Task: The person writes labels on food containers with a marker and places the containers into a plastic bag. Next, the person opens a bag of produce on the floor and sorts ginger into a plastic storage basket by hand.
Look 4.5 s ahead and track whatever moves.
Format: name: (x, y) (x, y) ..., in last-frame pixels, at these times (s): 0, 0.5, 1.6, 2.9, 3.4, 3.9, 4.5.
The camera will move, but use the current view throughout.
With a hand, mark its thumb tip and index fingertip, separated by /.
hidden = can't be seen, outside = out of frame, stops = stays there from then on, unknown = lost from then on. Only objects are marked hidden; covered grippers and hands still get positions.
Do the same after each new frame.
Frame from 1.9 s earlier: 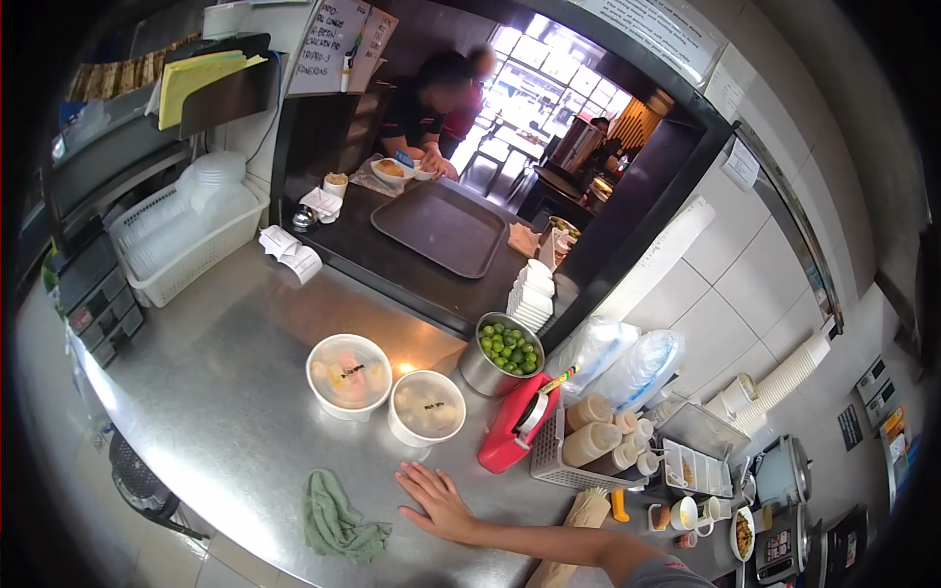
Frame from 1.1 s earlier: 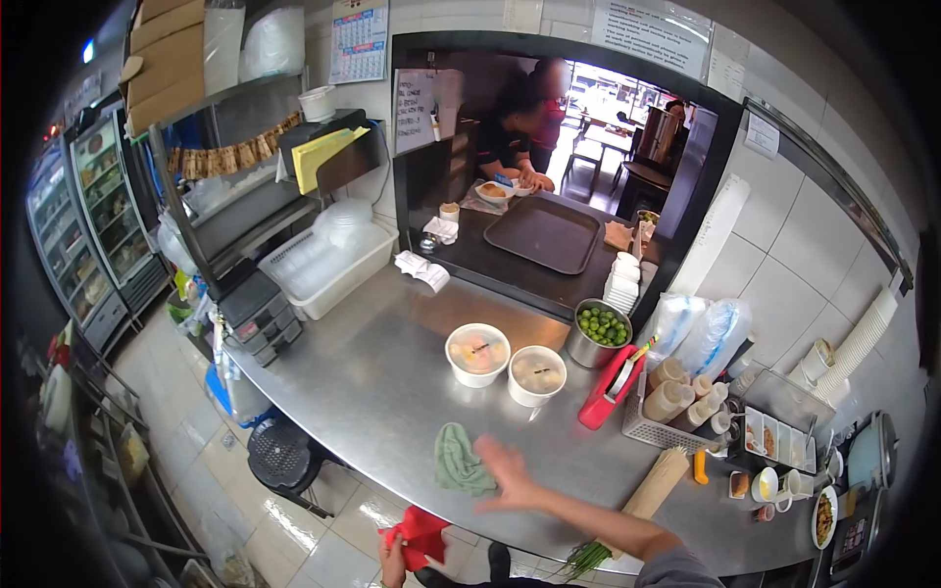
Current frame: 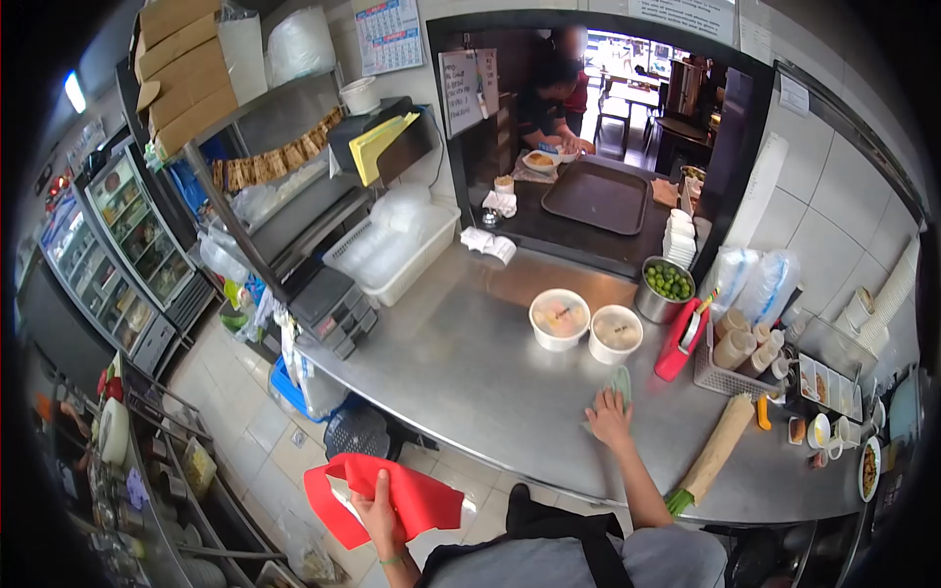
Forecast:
red carrier bag: (385, 497) (489, 373) (509, 368) (457, 374) (467, 378) (439, 388) (452, 382)
left hand: (383, 472)/(377, 470) (412, 385)/(416, 375) (441, 399)/(452, 393) (384, 385)/(394, 366) (435, 393)/(453, 371) (474, 400)/(468, 363) (483, 389)/(466, 352)
right hand: (584, 410)/(593, 393) (564, 355)/(568, 349) (594, 351)/(604, 350) (493, 365)/(491, 358) (504, 380)/(490, 356) (470, 372)/(469, 364) (472, 364)/(482, 360)

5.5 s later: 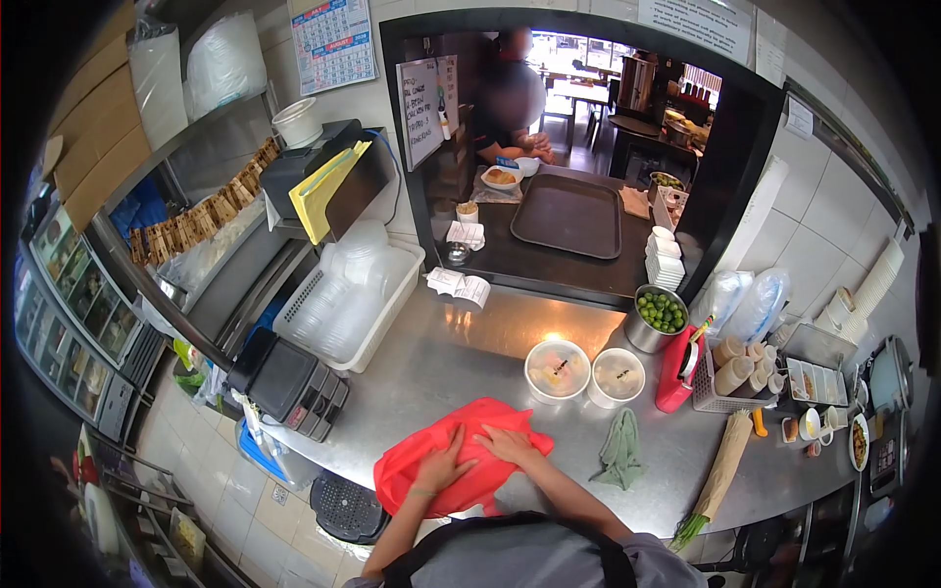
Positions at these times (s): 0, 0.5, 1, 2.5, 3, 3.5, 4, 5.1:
red carrier bag: (459, 459) (459, 468) (458, 464) (505, 441) (511, 436) (494, 445) (495, 451) (492, 436)
large lidded white food tub: (557, 370) (557, 370) (536, 355) (539, 404) (548, 405) (534, 415) stops
small lidded white food tub: (616, 378) (616, 378) (616, 378) (616, 378) (616, 378) (616, 378) (612, 379) (475, 450)
left hand: (475, 468)/(455, 439) (398, 496)/(400, 472) (412, 488)/(418, 454) (504, 481)/(489, 434) (510, 481)/(492, 456) (472, 464)/(462, 453) (425, 466)/(421, 473) (423, 447)/(436, 437)
right hand: (476, 439)/(486, 425) (574, 396)/(566, 393) (558, 372)/(556, 370) (558, 426)/(560, 424) (573, 421)/(578, 425) (637, 393)/(638, 399) (626, 394)/(624, 404) (505, 462)/(504, 467)

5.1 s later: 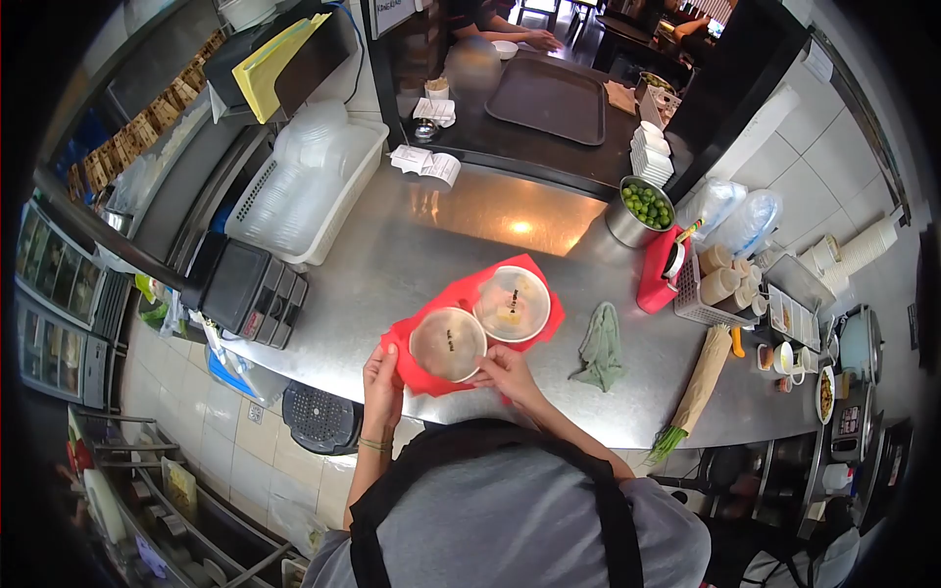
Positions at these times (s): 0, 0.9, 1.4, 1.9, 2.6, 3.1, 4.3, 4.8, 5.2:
green cleaning cloth: (600, 348) (600, 348) (600, 348) (600, 348) (600, 348) (600, 348) (600, 348) (600, 348) (475, 400)
red carrier bag: (468, 326) (472, 376) (474, 383) (484, 375) (502, 273) (501, 272) (514, 270) (521, 286) (521, 286)
large lidded white food tub: (512, 304) (512, 304) (506, 377) (524, 373) (540, 269) (540, 269) (547, 265) (559, 276) (559, 276)
small lidded white food tub: (448, 344) (434, 391) (437, 389) (454, 395) (494, 277) (494, 277) (475, 282) hidden hidden
left hand: (389, 344)/(403, 331) (323, 385)/(410, 346) (371, 422)/(416, 391) (317, 350)/(377, 336) (415, 225)/(437, 226) (447, 241)/(458, 239) (429, 193)/(454, 203) (382, 318)/(382, 290) (387, 516)/(390, 506)
right hand: (481, 357)/(480, 362) (555, 339)/(559, 333) (552, 377)/(560, 371) (641, 321)/(621, 287) (647, 238)/(658, 221) (536, 241)/(536, 241) (616, 244)/(617, 243) (592, 336)/(597, 329) (476, 415)/(467, 387)

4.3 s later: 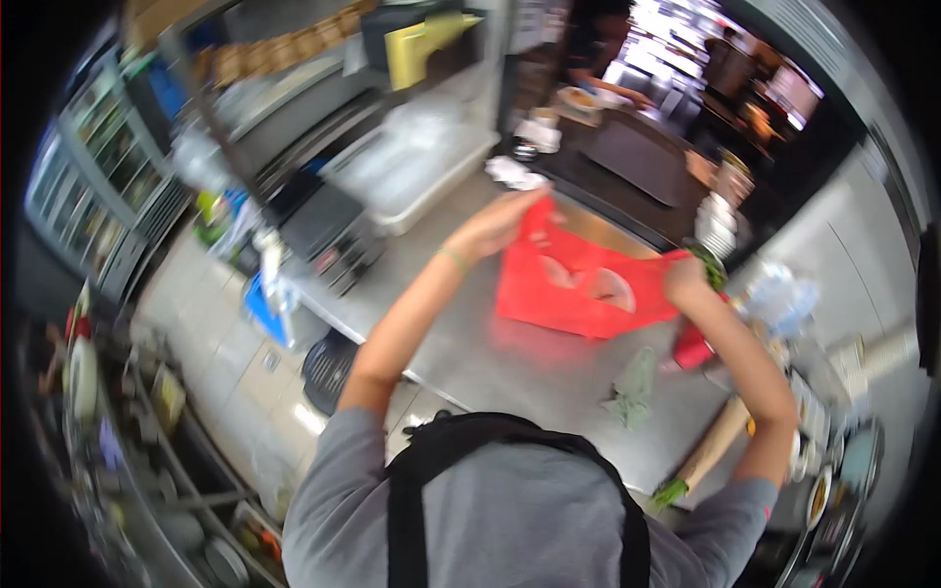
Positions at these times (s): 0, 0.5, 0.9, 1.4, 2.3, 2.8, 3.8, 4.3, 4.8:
green cleaning cloth: (632, 388) (632, 388) (510, 396) (439, 332) hidden hidden hidden hidden hidden
thick blunt carrot: hidden hidden hidden (243, 575) hidden hidden (269, 536) stops
left hand: (545, 187)/(559, 205) (471, 279)/(473, 260) (388, 479)/(392, 473) (394, 518)/(389, 507) outside (321, 565)/(328, 567) (286, 551)/(282, 546) (289, 557)/(288, 554) (280, 498)/(280, 500)
right hand: (673, 288)/(674, 288) (632, 365)/(638, 361) (507, 410)/(508, 380) (438, 342)/(439, 314) (350, 540)/(357, 530) (280, 523)/(283, 512) (271, 536)/(272, 540) (275, 549)/(272, 543) (268, 494)/(271, 491)

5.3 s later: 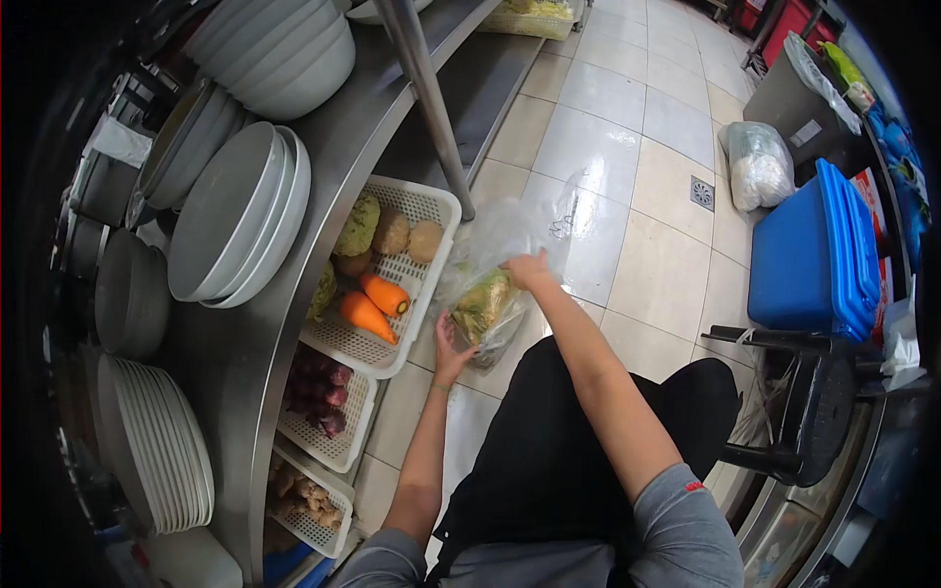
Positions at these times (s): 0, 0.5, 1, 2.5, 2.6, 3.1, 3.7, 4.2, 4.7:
clear plastic bag of produce: (493, 291) (492, 307) (513, 279) (537, 279) stops
left hand: (480, 348)/(446, 308) (487, 393)/(455, 365) (461, 329)/(434, 297) (456, 263)/(436, 246) (460, 263)/(439, 251) (457, 269)/(437, 258) stops
right hand: (515, 278)/(504, 269) (483, 291)/(479, 283) (570, 258)/(570, 257) (596, 239)/(595, 226) (598, 240)/(597, 227) (603, 243)/(601, 227) (567, 219)/(562, 200) (595, 232)/(592, 214) (629, 238)/(633, 228)

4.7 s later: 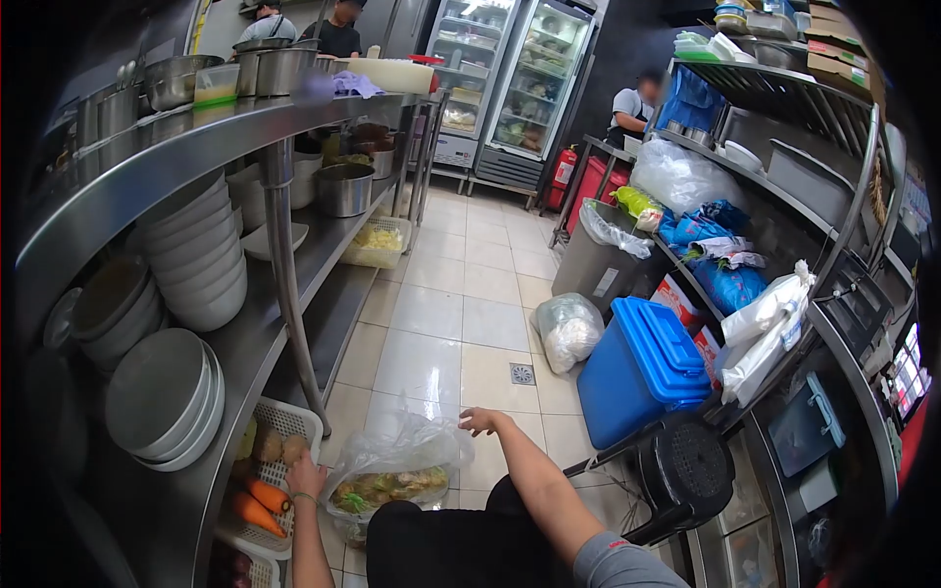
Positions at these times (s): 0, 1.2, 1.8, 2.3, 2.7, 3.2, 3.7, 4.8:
pale green cabbage piece: (246, 438) (246, 438) (246, 438) (246, 438) (250, 430) (250, 428) (254, 505) (258, 503)
left hand: (322, 468)/(306, 458) (321, 468)/(307, 459) (318, 461)/(304, 457) (255, 456)/(238, 426) (255, 456)/(235, 414) (247, 442)/(235, 426) (256, 486)/(240, 467) (260, 466)/(244, 454)
right hand: (457, 427)/(459, 419) (449, 427)/(450, 418) (456, 426)/(458, 418) (468, 430)/(467, 422) (476, 433)/(477, 423) (481, 430)/(482, 421) stops

